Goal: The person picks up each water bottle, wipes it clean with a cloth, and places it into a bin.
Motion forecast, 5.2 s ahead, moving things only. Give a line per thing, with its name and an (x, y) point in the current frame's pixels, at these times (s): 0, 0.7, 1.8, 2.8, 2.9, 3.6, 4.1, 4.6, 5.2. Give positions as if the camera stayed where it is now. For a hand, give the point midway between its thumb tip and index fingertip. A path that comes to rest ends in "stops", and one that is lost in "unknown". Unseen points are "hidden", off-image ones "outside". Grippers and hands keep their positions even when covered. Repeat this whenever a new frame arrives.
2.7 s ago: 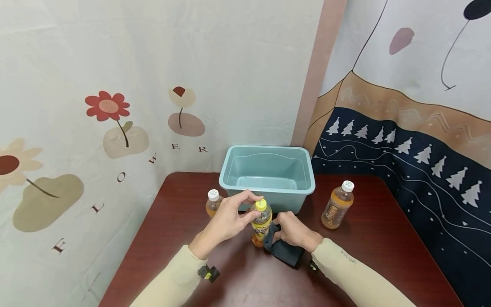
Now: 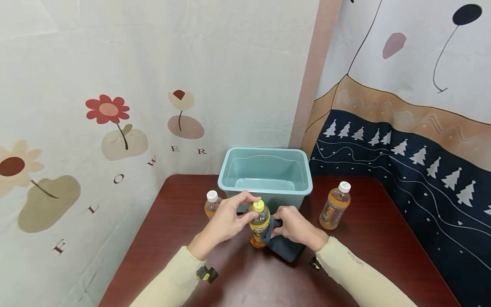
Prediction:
dark gray cloth: (282, 243) (286, 241) (281, 228) (282, 249) (282, 248) (280, 226) (276, 223) (279, 237) (279, 250)
right hand: (261, 231) (265, 228) (263, 217) (265, 237) (263, 234) (261, 211) (259, 215) (264, 225) (272, 238)

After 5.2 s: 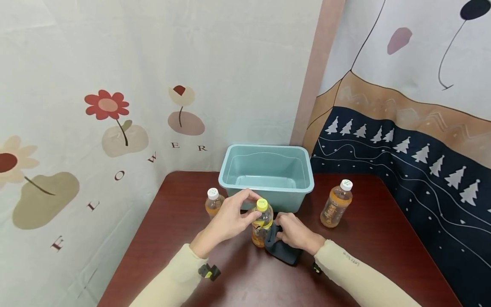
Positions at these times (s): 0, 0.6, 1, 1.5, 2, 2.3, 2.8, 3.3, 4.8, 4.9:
dark gray cloth: (280, 247) (282, 235) (280, 223) (277, 226) (283, 236) (282, 247) (282, 248) (283, 242) (294, 225) (296, 225)
right hand: (273, 236) (266, 221) (263, 210) (261, 216) (267, 224) (266, 234) (268, 236) (266, 228) (280, 213) (283, 214)

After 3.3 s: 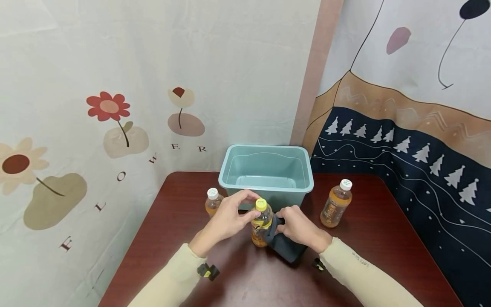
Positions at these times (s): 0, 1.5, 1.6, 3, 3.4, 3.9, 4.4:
yellow-capped tea bottle: (261, 224) (265, 228) (266, 226) (271, 164) (270, 170) (267, 171) (266, 170)
dark gray cloth: (283, 242) (293, 224) (295, 225) (295, 235) (297, 238) stops
left hand: (254, 208) (255, 208) (255, 206) (262, 145) (261, 155) (261, 156) (255, 148)
right hand: (265, 228) (280, 213) (282, 213) (281, 224) (283, 227) stops

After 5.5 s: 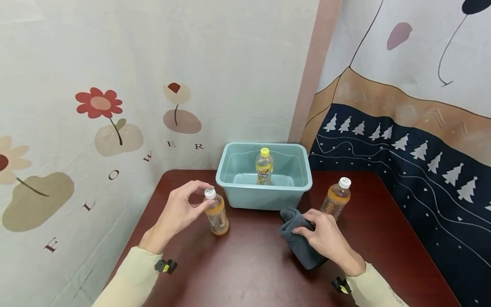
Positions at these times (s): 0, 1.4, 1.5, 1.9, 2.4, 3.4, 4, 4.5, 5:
white-capped tea bottle: (216, 213) (262, 223) (262, 222) (263, 225) (262, 223) (264, 225) (262, 229) stops
dark gray cloth: (301, 240) (289, 227) (287, 227) (280, 227) (282, 237) (286, 242) (281, 227) (284, 236) (283, 250)
left hand: (206, 197) (259, 208) (259, 209) (259, 210) stops
right hand: (287, 228) (275, 217) (273, 216) (265, 216) (269, 225) (268, 225) (264, 214) (269, 223) (270, 237)

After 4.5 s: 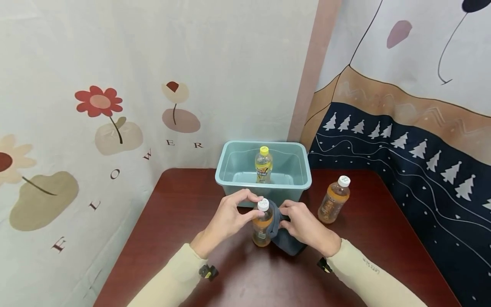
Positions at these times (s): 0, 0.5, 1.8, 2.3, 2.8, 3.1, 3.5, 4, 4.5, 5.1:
dark gray cloth: (283, 235) (283, 248) (280, 226) (282, 226) (283, 231) (283, 240) (283, 250) (282, 248) (285, 233) (279, 225)
right hand: (268, 222) (269, 236) (263, 213) (263, 214) (267, 219) (267, 227) (267, 236) (266, 232) (266, 219) (262, 212)

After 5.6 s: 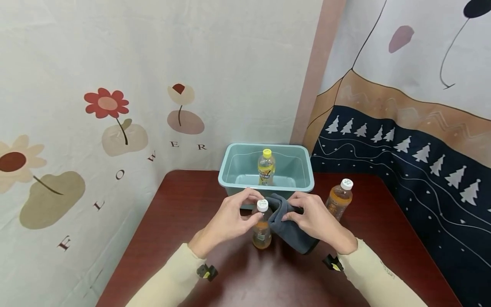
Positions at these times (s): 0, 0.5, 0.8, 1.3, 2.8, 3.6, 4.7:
dark gray cloth: (290, 226) (289, 228) (283, 226) (283, 227) (286, 247) (283, 229) (285, 253)
right hand: (275, 216) (273, 216) (267, 214) (267, 216) (270, 231) (265, 216) (268, 240)

